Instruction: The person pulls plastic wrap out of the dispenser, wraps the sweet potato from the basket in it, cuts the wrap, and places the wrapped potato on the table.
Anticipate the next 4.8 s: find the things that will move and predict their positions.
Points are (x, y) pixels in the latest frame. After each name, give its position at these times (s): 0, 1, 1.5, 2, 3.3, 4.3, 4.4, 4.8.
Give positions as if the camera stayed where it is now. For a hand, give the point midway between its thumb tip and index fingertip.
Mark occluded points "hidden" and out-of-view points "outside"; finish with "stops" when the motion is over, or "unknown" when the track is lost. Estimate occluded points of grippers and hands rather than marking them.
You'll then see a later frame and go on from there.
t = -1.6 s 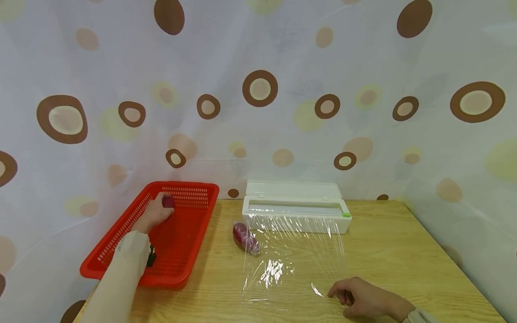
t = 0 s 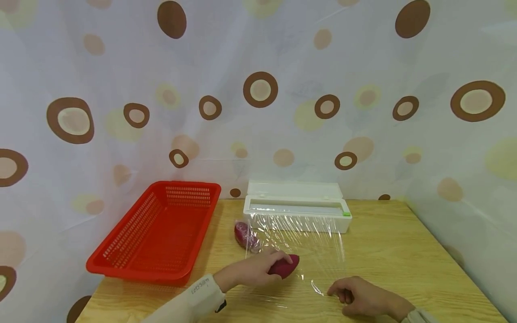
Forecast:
purple sweet potato: (284, 266) (308, 289) (309, 289) (306, 284) (297, 268) stops
sheet of clear plastic wrap: (295, 256) (295, 257) (295, 252) (293, 249) (294, 246) stops
left hand: (292, 266) (309, 284) (310, 288) (309, 278) (295, 263) (287, 256) stops
right hand: (338, 297) (341, 300) (337, 286) (334, 272) (313, 265) (311, 261) stops

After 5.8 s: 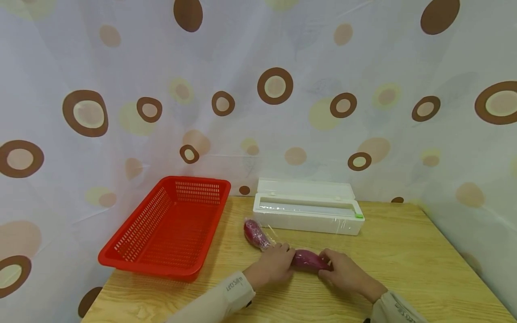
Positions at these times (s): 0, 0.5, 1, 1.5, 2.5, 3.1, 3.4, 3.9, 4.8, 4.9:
purple sweet potato: (309, 260) (308, 250) (310, 243) (307, 237) (308, 234) (309, 235) (311, 236) (318, 236) stops
sheet of clear plastic wrap: (307, 242) (307, 238) (308, 235) (307, 232) (308, 230) (309, 231) (311, 232) (335, 237) stops
left hand: (298, 258) (301, 247) (300, 241) (300, 234) (303, 231) (303, 234) (303, 235) (325, 220) (351, 212) (355, 212)
right hand: (321, 261) (323, 246) (323, 237) (322, 232) (330, 224) (353, 223) (352, 225) (353, 225) (360, 215) (360, 216)

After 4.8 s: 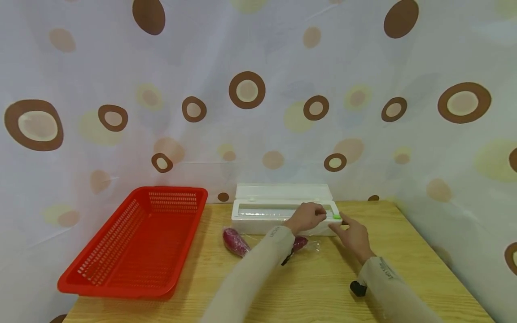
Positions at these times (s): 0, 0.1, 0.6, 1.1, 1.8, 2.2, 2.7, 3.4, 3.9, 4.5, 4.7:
green slide cutter tab: (336, 216) (336, 216) (338, 217) (336, 216) (335, 218) (331, 216) (317, 217) (273, 215) (241, 214) stops
left hand: (329, 213) (333, 213) (339, 214) (336, 215) (338, 215) (333, 215) (320, 215) (268, 216) (250, 213) (243, 212) (243, 212)

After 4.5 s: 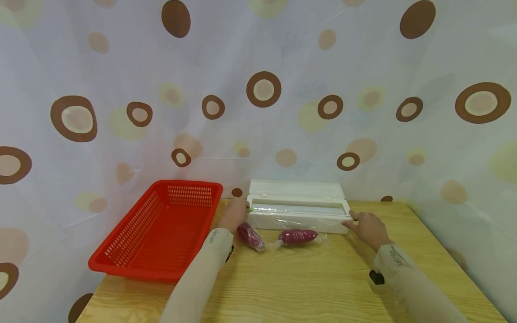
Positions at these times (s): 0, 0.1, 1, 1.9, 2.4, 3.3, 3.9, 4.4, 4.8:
left hand: (256, 207) (256, 207) (280, 217) (294, 232) (293, 228) stops
right hand: (348, 215) (348, 214) (335, 227) (311, 229) (312, 228) (310, 227) (309, 220) stops

